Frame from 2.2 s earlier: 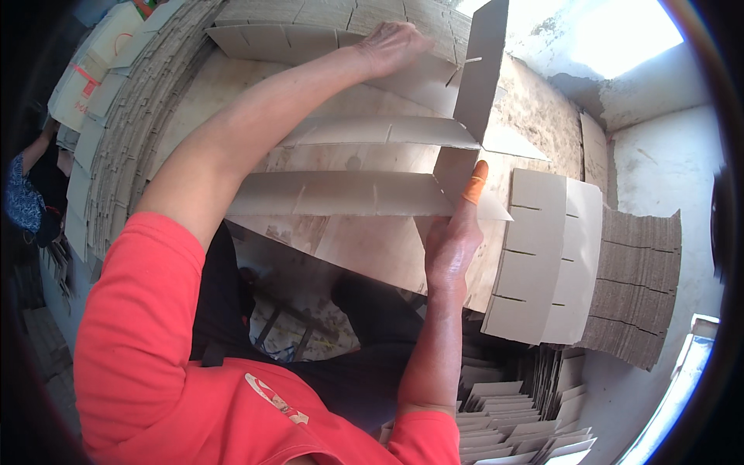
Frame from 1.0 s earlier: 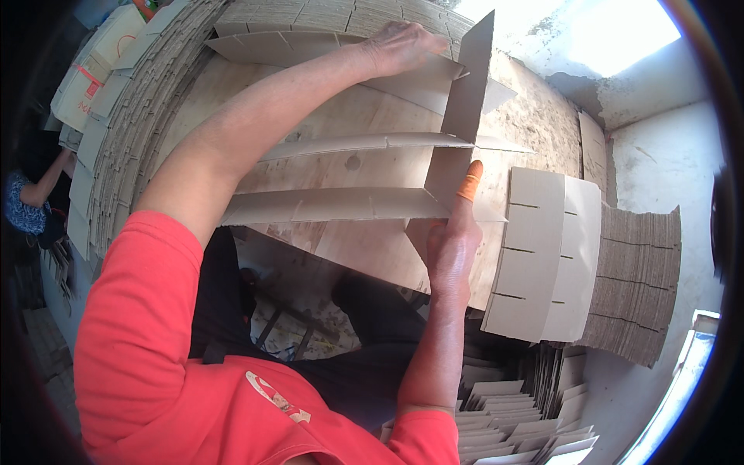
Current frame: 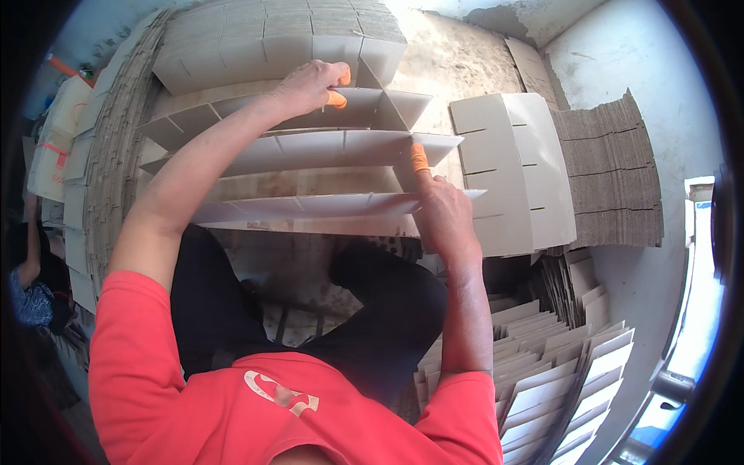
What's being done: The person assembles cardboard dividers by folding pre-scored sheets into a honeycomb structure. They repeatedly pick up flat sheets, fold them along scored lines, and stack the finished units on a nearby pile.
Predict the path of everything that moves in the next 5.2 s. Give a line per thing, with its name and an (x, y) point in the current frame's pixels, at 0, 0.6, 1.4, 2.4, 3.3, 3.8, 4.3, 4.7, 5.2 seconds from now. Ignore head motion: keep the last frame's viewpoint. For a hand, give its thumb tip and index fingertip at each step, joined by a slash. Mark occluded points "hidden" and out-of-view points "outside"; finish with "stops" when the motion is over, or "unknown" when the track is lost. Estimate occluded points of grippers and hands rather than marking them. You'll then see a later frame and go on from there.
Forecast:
cardboard divider grid: (337, 151) (320, 161) (280, 163) (276, 158) (304, 164) (284, 161) (260, 157) stops
long slotted cardboard strip: (296, 110) (273, 98) stops
short slotted cardboard strip: (541, 169) (536, 167) (475, 122) (352, 151) (355, 159) stops
short slotted cardboard strip: hidden hidden hidden (524, 178) (508, 162) (540, 106) (425, 114) (443, 123) (309, 141)
short slotted cardboard strip: hidden hidden hidden hidden hidden hidden (234, 196) (250, 198) (250, 198)
left hand: (339, 101)/(337, 84) (284, 205)/(274, 163) (302, 206)/(300, 190) (309, 195)/(308, 188) (290, 206)/(280, 179) (292, 214)/(279, 189) (296, 222)/(286, 190) (292, 210)/(288, 189) (289, 199)/(281, 195)
right hand: (436, 203)/(422, 148) (508, 215)/(531, 210) (514, 185)/(538, 143) (399, 204)/(380, 168) (532, 192)/(540, 206) (569, 163)/(572, 182) (477, 148)/(479, 164) (498, 147)/(493, 157) (380, 167)/(401, 184)

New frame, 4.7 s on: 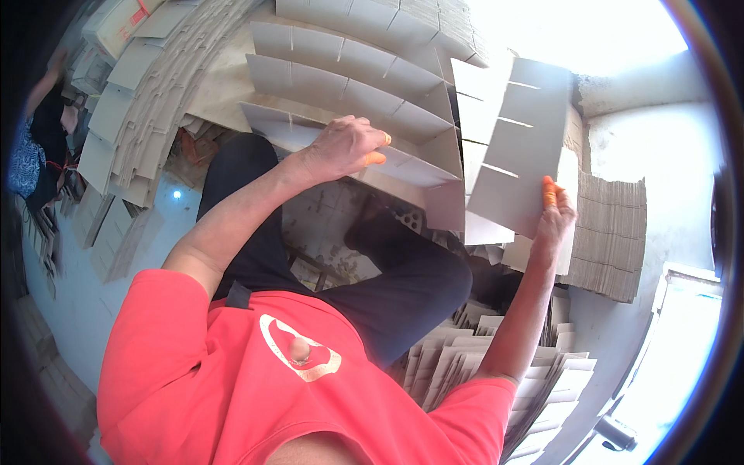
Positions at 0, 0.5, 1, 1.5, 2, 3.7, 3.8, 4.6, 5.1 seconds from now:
cardboard divider grid: (372, 107) (368, 103) (360, 101) (360, 100) (378, 111) (336, 88) (337, 87) (392, 118) (389, 120)
short slotted cardboard strip: (523, 145) (454, 114) (428, 113) (406, 112) (403, 125) stops
short slotted cardboard strip: (477, 116) (477, 116) (477, 116) (477, 116) (477, 116) (370, 96) (362, 98) (356, 111) (356, 111)
left hand: (380, 160)/(385, 141) (380, 150)/(375, 144) (379, 147)/(373, 142) (382, 142)/(378, 139) (376, 151)/(380, 127) (334, 127)/(332, 123) (335, 127)/(333, 123) (326, 128)/(329, 118) (321, 128)/(324, 116)
right hand: (551, 177)/(542, 183) (487, 155)/(497, 173) (463, 135)/(468, 137) (429, 144)/(428, 139) (484, 169)/(526, 153) (380, 87)/(382, 76) (377, 89)/(379, 83) (528, 161)/(543, 155) (539, 224)/(546, 237)

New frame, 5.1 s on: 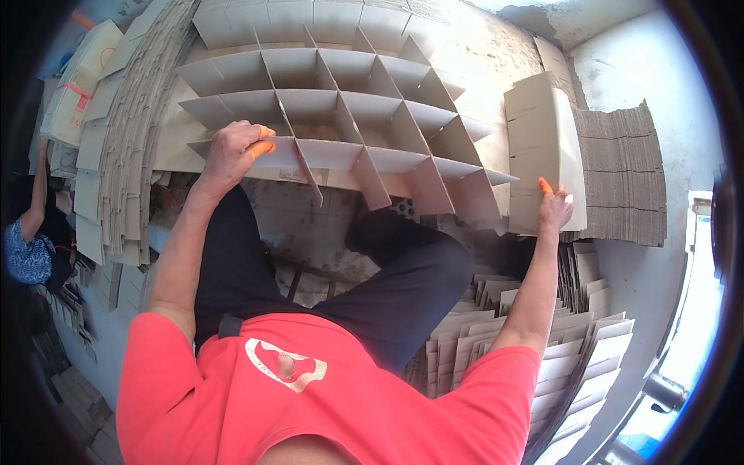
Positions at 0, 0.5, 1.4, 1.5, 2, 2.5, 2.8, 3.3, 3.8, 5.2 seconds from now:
cardboard divider grid: (335, 116) (325, 118) (373, 84) (371, 83) (342, 92) (317, 97) (316, 101) (317, 99) (312, 103) hidden
short slotted cardboard strip: (531, 151) (618, 103) (245, 88) (245, 88) (240, 93) (238, 100) (243, 106) (257, 116) hidden hidden
left hand: (268, 147)/(267, 135) (258, 147)/(252, 120) (231, 141)/(227, 138) (231, 139)/(226, 138) (224, 137)/(229, 136) (238, 138)/(233, 137) (242, 136)/(235, 135) (251, 133)/(246, 78) (268, 97)/(281, 79) (248, 76)/(240, 72)
right hand: (543, 180)/(554, 192) (607, 148)/(618, 148) (252, 90)/(248, 42) (249, 92)/(247, 44) (246, 111)/(246, 69) (247, 117)/(242, 87) (250, 120)/(244, 107) (382, 58)/(429, 45) (355, 121)/(364, 112) (542, 193)/(556, 199)

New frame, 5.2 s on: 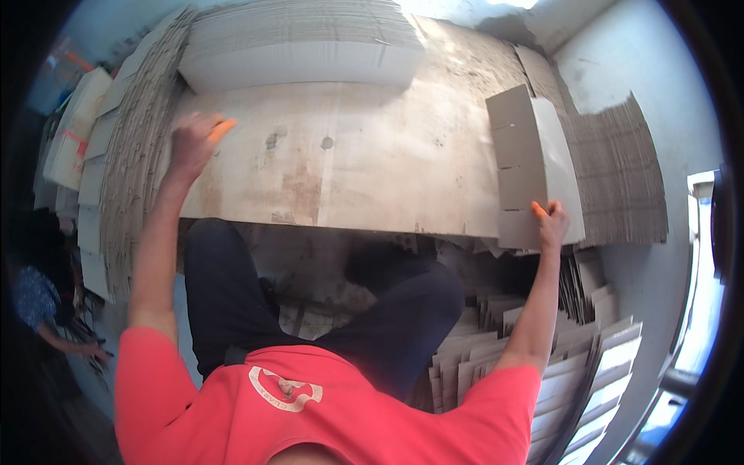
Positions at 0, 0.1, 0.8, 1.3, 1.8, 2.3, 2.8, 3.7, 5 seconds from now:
short slotted cardboard strip: (517, 163) (536, 145) (446, 48) (431, 45) (421, 49) (415, 55) (417, 57) (405, 63) (408, 77)
long slotted cardboard strip: hidden hidden (295, 55) (289, 77) (290, 89) (290, 105) (314, 128) (315, 151) (324, 165)
long slotted cardboard strip: hidden hidden hidden hidden hidden hidden hidden (294, 76) (335, 119)
left hand: (229, 127)/(222, 123) (256, 110)/(247, 100) (341, 50)/(344, 47) (337, 64)/(335, 64) (345, 87)/(347, 87) (357, 104)/(361, 100) (357, 67)/(350, 42) (352, 59)/(356, 58) (341, 46)/(341, 45)
right hand: (533, 206)/(548, 210) (547, 187)/(556, 186) (450, 102)/(458, 114) (437, 103)/(464, 81) (430, 108)/(455, 82) (422, 113)/(445, 82) (422, 126)/(439, 85) (411, 132)/(428, 86) (408, 145)/(426, 111)

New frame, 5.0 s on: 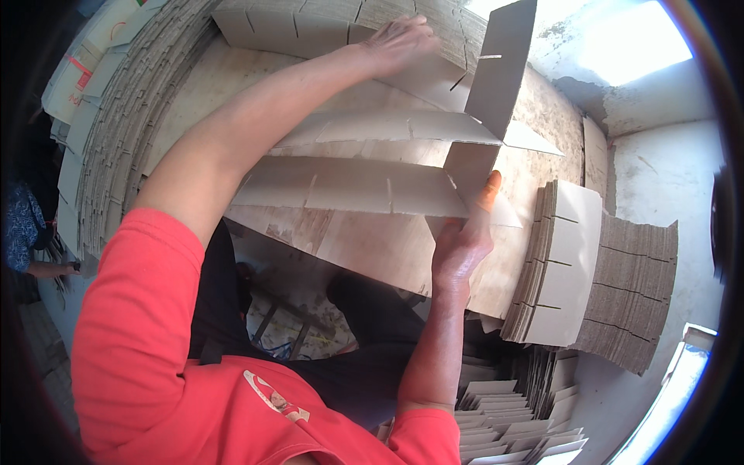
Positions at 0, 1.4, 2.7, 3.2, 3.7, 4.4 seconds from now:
short slotted cardboard strip: (486, 128) (471, 192) (467, 241) stops
long slotted cardboard strip: (349, 186) (328, 242) (350, 234) (317, 224) (317, 215) (320, 211)
long slotted cardboard strip: (378, 126) (362, 169) (324, 136) stops
long slotted cardboard strip: (355, 44) (346, 91) (322, 87) stops
short slotted cardboard strip: (567, 264) (567, 264) (564, 260) (549, 228) (439, 218) (413, 194)
left hand: (419, 52)/(419, 51) (429, 108)/(427, 106) (311, 101)/(325, 67) (308, 254)/(317, 217) (331, 237)/(331, 225) (339, 225)/(338, 218)
right hand: (453, 206)/(488, 175) (452, 279)/(487, 234) (561, 306)/(578, 310) (559, 299)/(599, 259) (473, 291)/(499, 239) (445, 263)/(454, 206)

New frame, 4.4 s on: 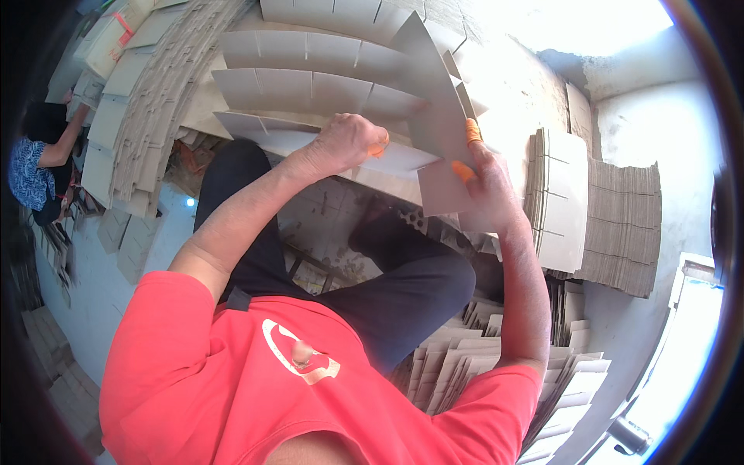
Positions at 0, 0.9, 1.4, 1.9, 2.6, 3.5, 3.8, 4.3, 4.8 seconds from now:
short slotted cardboard strip: (439, 116) (433, 137) stops
short slotted cardboard strip: (565, 200) (565, 200) (563, 201) (587, 192) (405, 103) (403, 99) (404, 100) (385, 98) (383, 93)
left hand: (379, 149)/(377, 143) (377, 154)/(383, 139) (359, 153)/(363, 125) (349, 150)/(350, 123) (355, 146)/(353, 136) (357, 143)/(354, 135) (357, 145)/(354, 136) (359, 143)/(357, 135) (367, 91)/(367, 75)
right hand: (468, 168)/(470, 124) (492, 166)/(497, 146) (550, 238)/(580, 242) (590, 230)/(596, 238) (437, 143)/(454, 96) (428, 150)/(436, 104) (432, 141)/(445, 94) (410, 148)/(413, 108) (401, 163)/(408, 118)

